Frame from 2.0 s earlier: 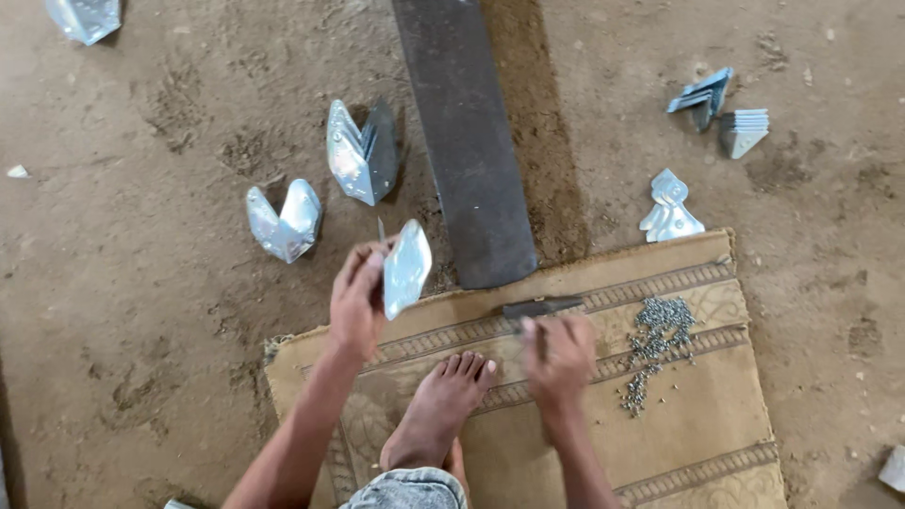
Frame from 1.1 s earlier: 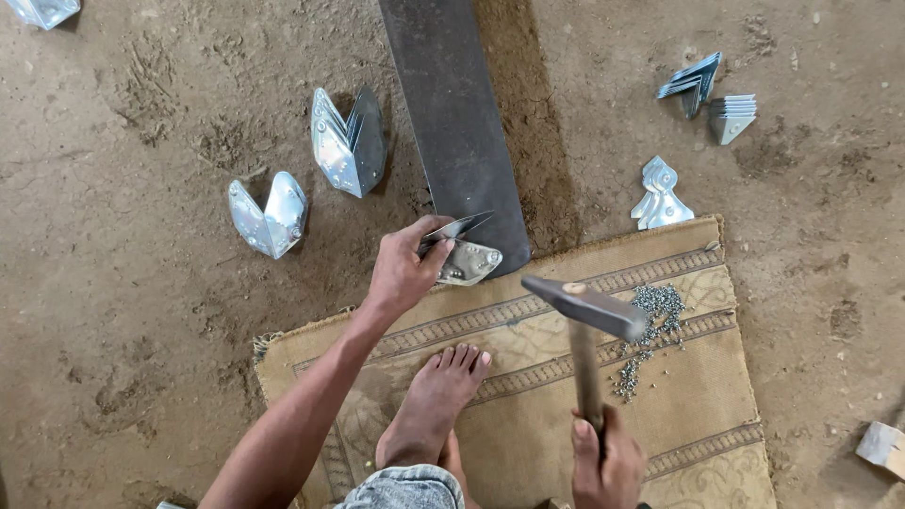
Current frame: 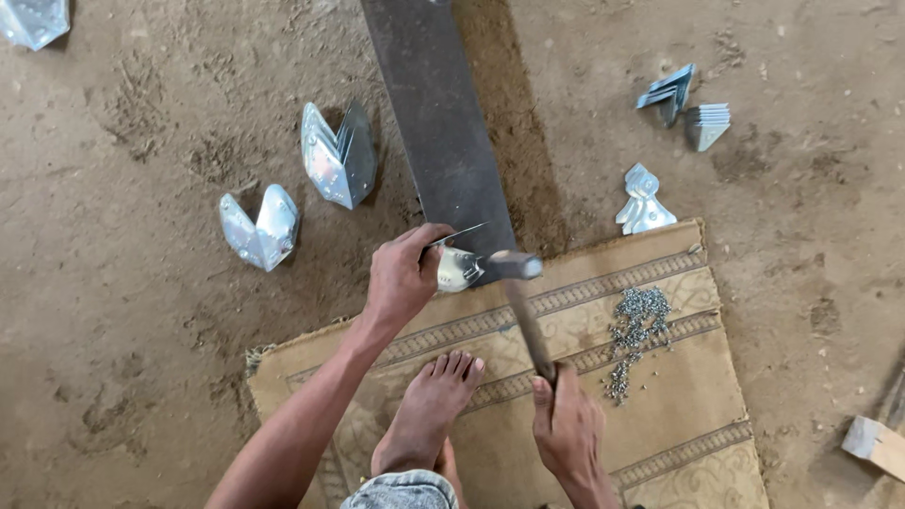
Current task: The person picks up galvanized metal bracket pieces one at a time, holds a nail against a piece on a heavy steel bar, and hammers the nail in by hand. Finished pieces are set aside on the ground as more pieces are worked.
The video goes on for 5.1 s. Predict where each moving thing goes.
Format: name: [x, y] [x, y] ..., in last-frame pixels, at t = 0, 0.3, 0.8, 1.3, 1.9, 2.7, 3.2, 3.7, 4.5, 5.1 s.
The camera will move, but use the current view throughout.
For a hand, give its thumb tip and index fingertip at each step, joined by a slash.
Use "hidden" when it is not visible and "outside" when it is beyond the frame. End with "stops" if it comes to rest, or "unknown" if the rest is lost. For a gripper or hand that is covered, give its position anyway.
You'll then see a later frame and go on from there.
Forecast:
wooden-handled hammer: [525, 311] [595, 382] [546, 334] [536, 307] [524, 320] [533, 358] [533, 358] [533, 358] [600, 398] [530, 313]
folded galvanized bracket: [455, 263] [456, 264] [457, 263] [458, 261] [457, 263] [466, 261] [474, 260] [471, 252] [472, 248] [477, 246]
left hand: [435, 247]/[448, 229] [435, 248]/[449, 230] [436, 246]/[448, 228] [436, 246]/[450, 228] [436, 251]/[444, 227] [452, 297]/[425, 212] [459, 284]/[445, 210] [443, 269]/[429, 200] [461, 282]/[442, 204] [463, 284]/[455, 210]
right hand: [539, 390]/[551, 387] [564, 397]/[563, 390] [539, 390]/[550, 385] [543, 381]/[548, 382] [526, 368]/[528, 364] [630, 372]/[638, 372] [631, 384]/[634, 383] [489, 292]/[498, 290] [581, 445]/[572, 430] [549, 395]/[550, 401]

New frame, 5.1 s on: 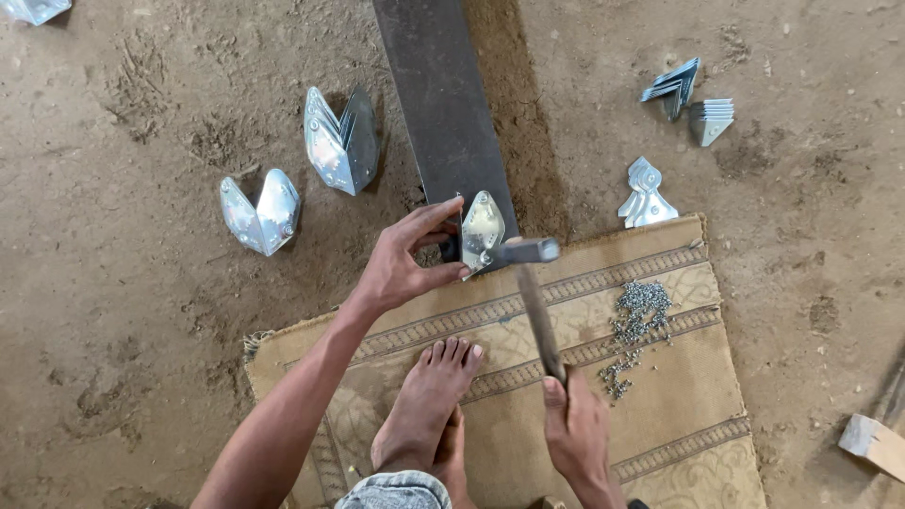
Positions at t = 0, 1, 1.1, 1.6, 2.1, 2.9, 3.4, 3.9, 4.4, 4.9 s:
wooden-handled hammer: [533, 297] [536, 307] [554, 342] [551, 322] [551, 322] [599, 379] [687, 382] [551, 340] [538, 334] [538, 334]
folded galvanized bracket: [479, 233] [477, 231] [474, 235] [455, 256] [465, 235] [469, 240] [470, 239] [451, 250] [340, 152] [340, 152]
left hand: [465, 271]/[458, 196] [464, 271]/[452, 198] [458, 261]/[437, 204] [445, 246]/[439, 238] [452, 227]/[449, 216] [460, 227]/[453, 219] [462, 229]/[454, 219] [424, 227]/[417, 255] [314, 157]/[304, 148] [285, 222]/[261, 197]
right hand: [549, 386]/[549, 392] [537, 362]/[543, 356] [529, 383]/[537, 375] [607, 350]/[610, 347] [509, 286]/[513, 278] [580, 430]/[578, 414] [597, 410]/[602, 411] [540, 383]/[549, 384] [617, 373]/[623, 376] [636, 371]/[637, 376]

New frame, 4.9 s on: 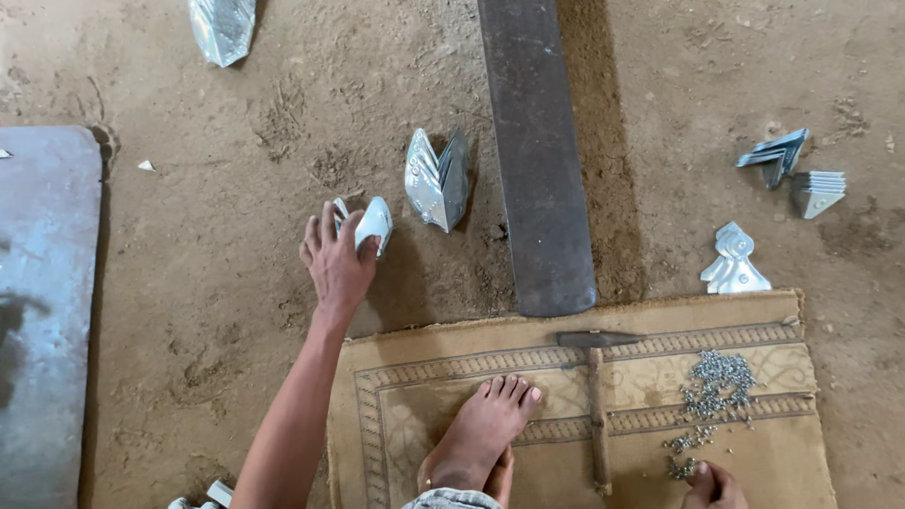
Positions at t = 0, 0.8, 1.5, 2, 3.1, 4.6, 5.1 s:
wooden-handled hammer: [597, 389] [597, 389] [597, 389] [592, 385] [632, 407] [593, 354] [649, 495]
folded galvanized bracket: [365, 229] [351, 234] [416, 228] [351, 250] [527, 298] stops
left hand: [374, 242]/[358, 217] [384, 240]/[352, 218] [371, 211]/[413, 186] [371, 273]/[357, 239] [517, 283]/[524, 255] [521, 278]/[543, 253] [515, 277]/[534, 254]
right hand: [705, 450]/[705, 456] [696, 459]/[694, 460] [557, 316]/[557, 306] [596, 446]/[609, 428] [613, 494]/[601, 486] [597, 441]/[610, 442] [607, 438]/[615, 427]

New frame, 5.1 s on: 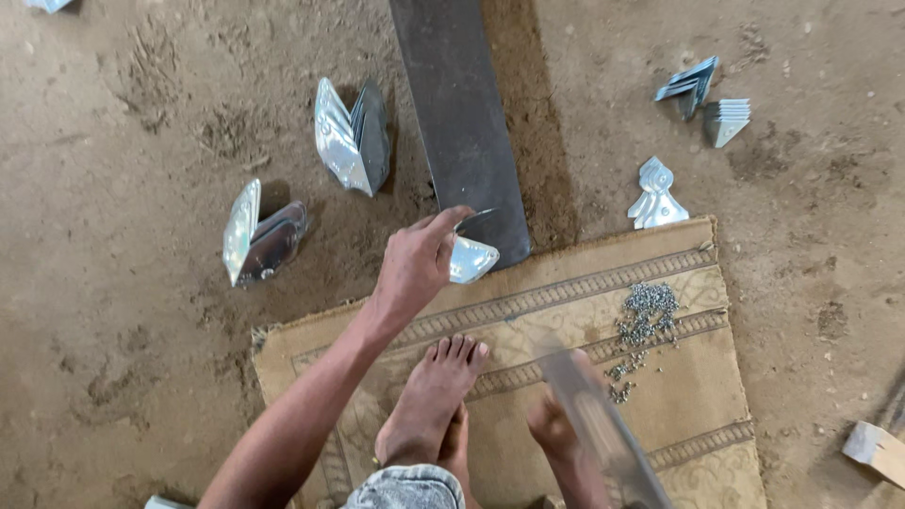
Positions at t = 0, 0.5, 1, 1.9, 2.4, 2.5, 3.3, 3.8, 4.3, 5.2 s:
wooden-handled hammer: [594, 424] [545, 340] [545, 340] [570, 333] [629, 365] [705, 399] [548, 322] [548, 322] [537, 328] [657, 378]
folded galvanized bracket: [470, 253] [477, 256] [491, 240] [491, 236] [494, 236] [494, 237] [462, 288] [477, 243] [480, 237] [485, 239]
left hand: [448, 235]/[466, 209] [462, 296]/[445, 229] [477, 283]/[459, 210] [478, 258]/[460, 189] [484, 261]/[469, 190] [483, 261]/[469, 189] [454, 277]/[447, 266] [459, 227]/[460, 223] [468, 218]/[467, 209] [478, 224]/[467, 222]
right hand: [552, 380]/[559, 368] [611, 349]/[612, 346] [621, 316]/[624, 312] [573, 416]/[569, 410] [608, 410]/[622, 396] [620, 414]/[614, 400] [617, 330]/[620, 324] [541, 321]/[540, 313] [525, 358]/[556, 345] [599, 422]/[603, 415]

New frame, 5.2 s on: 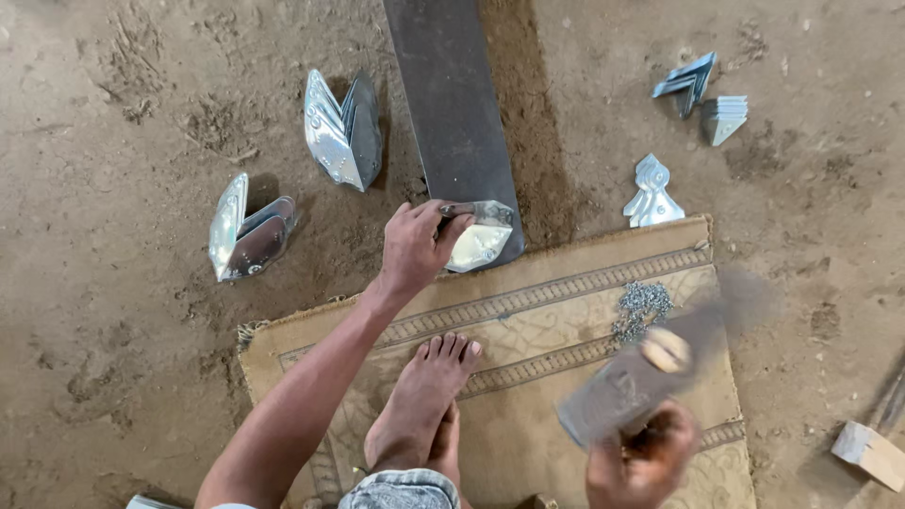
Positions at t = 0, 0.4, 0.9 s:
wooden-handled hammer: [651, 379] [556, 328] [544, 333]
folded galvanized bracket: [478, 236] [476, 236] [341, 139]
left hand: [471, 221]/[461, 219] [473, 218]/[462, 216] [337, 125]/[333, 135]
right hand: [592, 423]/[596, 416] [542, 370]/[551, 367] [608, 379]/[622, 374]

